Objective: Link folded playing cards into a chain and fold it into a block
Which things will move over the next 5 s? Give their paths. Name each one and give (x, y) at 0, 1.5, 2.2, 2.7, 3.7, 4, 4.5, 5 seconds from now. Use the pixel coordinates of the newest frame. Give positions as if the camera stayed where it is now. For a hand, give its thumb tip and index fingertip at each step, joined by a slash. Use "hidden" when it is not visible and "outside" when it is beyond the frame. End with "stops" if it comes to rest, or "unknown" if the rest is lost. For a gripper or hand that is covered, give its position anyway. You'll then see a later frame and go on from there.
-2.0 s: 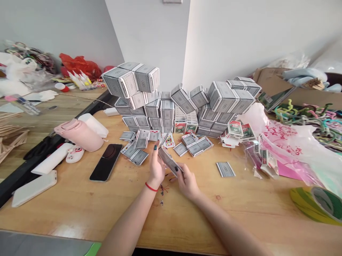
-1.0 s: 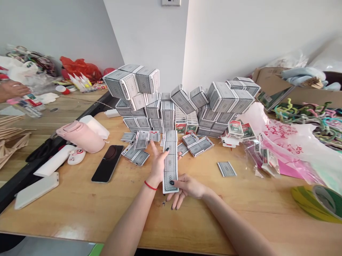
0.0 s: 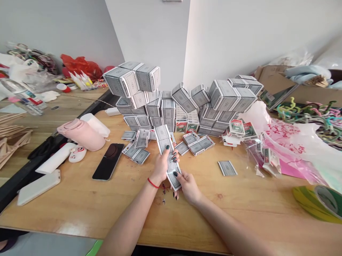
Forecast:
left hand: (172, 147)/(175, 146) (173, 150)/(174, 152) (174, 150)/(176, 150) (166, 148)/(174, 149) (167, 148)/(174, 148) (163, 145)/(173, 150) (157, 145)/(170, 151) (159, 145)/(171, 153)

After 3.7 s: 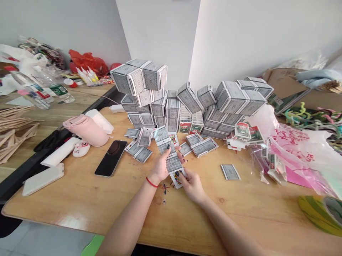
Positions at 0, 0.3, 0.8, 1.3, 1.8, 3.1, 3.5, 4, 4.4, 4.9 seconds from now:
chain of linked folded playing cards: (169, 156) (169, 156) (166, 156) (167, 155) (169, 155) (171, 154) (168, 155) (168, 155) (167, 154) (160, 150)
left hand: (170, 148)/(178, 148) (166, 145)/(176, 151) (160, 144)/(173, 152) (163, 145)/(174, 153) (167, 146)/(176, 155) (178, 153)/(179, 152) (174, 148)/(175, 150) (174, 148)/(176, 150) (173, 148)/(174, 149) (166, 145)/(167, 146)
right hand: (178, 173)/(177, 177) (179, 170)/(176, 178) (177, 174)/(175, 175) (176, 175)/(177, 178) (177, 175)/(178, 177) (179, 170)/(179, 173) (177, 173)/(178, 178) (179, 173)/(179, 178) (179, 174)/(178, 178) (183, 164)/(178, 172)

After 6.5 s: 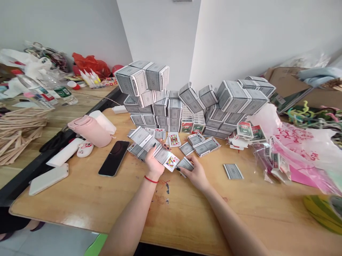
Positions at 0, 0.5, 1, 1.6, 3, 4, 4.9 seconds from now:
chain of linked folded playing cards: (153, 149) (152, 149) (150, 150) (160, 151) (164, 153) (161, 154) (156, 154)
left hand: (156, 146)/(160, 141) (153, 146)/(156, 142) (153, 146)/(155, 142) (161, 144)/(164, 148) (160, 146)/(165, 147) (159, 145)/(161, 149) (151, 144)/(153, 146)
right hand: (180, 168)/(183, 162) (185, 164)/(185, 162) (182, 167)/(182, 167) (182, 165)/(184, 165) (184, 163)/(189, 164) (181, 164)/(184, 165) (184, 166)/(179, 162)

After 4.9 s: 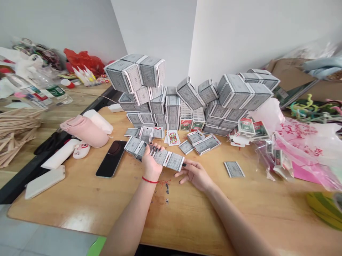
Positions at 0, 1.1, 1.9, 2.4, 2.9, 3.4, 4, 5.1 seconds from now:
chain of linked folded playing cards: (154, 154) (155, 155) (157, 155) (160, 151) (163, 151) (158, 148) (165, 150) (170, 153)
left hand: (149, 144)/(151, 146) (149, 143)/(151, 145) (153, 144)/(156, 148) (159, 143)/(163, 144) (165, 144)/(169, 144) (156, 141)/(166, 143) (159, 142)/(154, 133) (174, 148)/(171, 146)
right hand: (184, 166)/(178, 162) (182, 164)/(178, 163) (182, 165)/(177, 164) (184, 163)/(179, 160) (187, 161)/(182, 159) (185, 169)/(182, 152) (189, 160)/(177, 171) (180, 171)/(174, 172)

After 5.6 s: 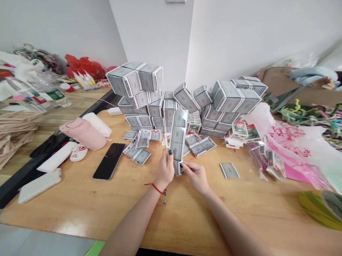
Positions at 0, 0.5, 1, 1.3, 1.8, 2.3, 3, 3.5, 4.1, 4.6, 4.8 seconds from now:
chain of linked folded playing cards: (178, 141) (179, 142) (180, 142) (180, 142) (186, 139) (182, 141) (183, 146) (166, 158) (170, 159) (177, 158) (179, 159)
left hand: (172, 154)/(174, 159) (171, 153)/(174, 159) (173, 153)/(174, 160) (172, 153)/(172, 156) (183, 162)/(184, 157) (185, 162)/(183, 163) (180, 157)/(180, 165) (164, 146)/(172, 148) (172, 150)/(179, 151) (173, 151)/(171, 152) (174, 152)/(174, 154)
right hand: (182, 165)/(176, 163) (180, 168)/(173, 168) (180, 168)/(176, 173) (177, 171)/(173, 171) (188, 161)/(188, 166) (191, 162)/(188, 163) (185, 162)/(185, 162) (173, 186)/(170, 175) (180, 167)/(177, 169) (181, 167)/(180, 164) (182, 167)/(180, 164)

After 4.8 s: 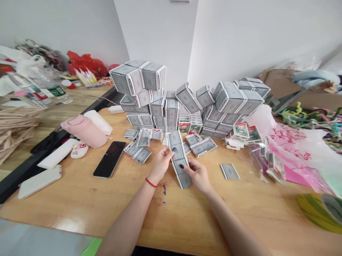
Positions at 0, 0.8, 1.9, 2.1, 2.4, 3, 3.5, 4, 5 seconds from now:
chain of linked folded playing cards: (180, 159) (184, 156) (186, 156) (183, 156) (179, 159) (165, 155) (160, 150) (161, 151) (169, 157)
flat playing card (face card): (171, 139) (171, 139) (171, 139) (171, 139) (171, 139) (171, 139) hidden hidden (202, 149)
left hand: (175, 152)/(175, 153) (181, 157)/(182, 157) (175, 154)/(175, 150) (171, 151)/(170, 147) (169, 149)/(172, 147) (158, 145)/(161, 143) (154, 144)/(156, 142) (155, 145)/(157, 143) (164, 147)/(167, 147)
right hand: (183, 167)/(181, 164) (189, 167)/(186, 167) (191, 161)/(199, 151) (190, 161)/(201, 146) (187, 163)/(188, 157) (187, 157)/(184, 154) (173, 145)/(170, 144) unknown

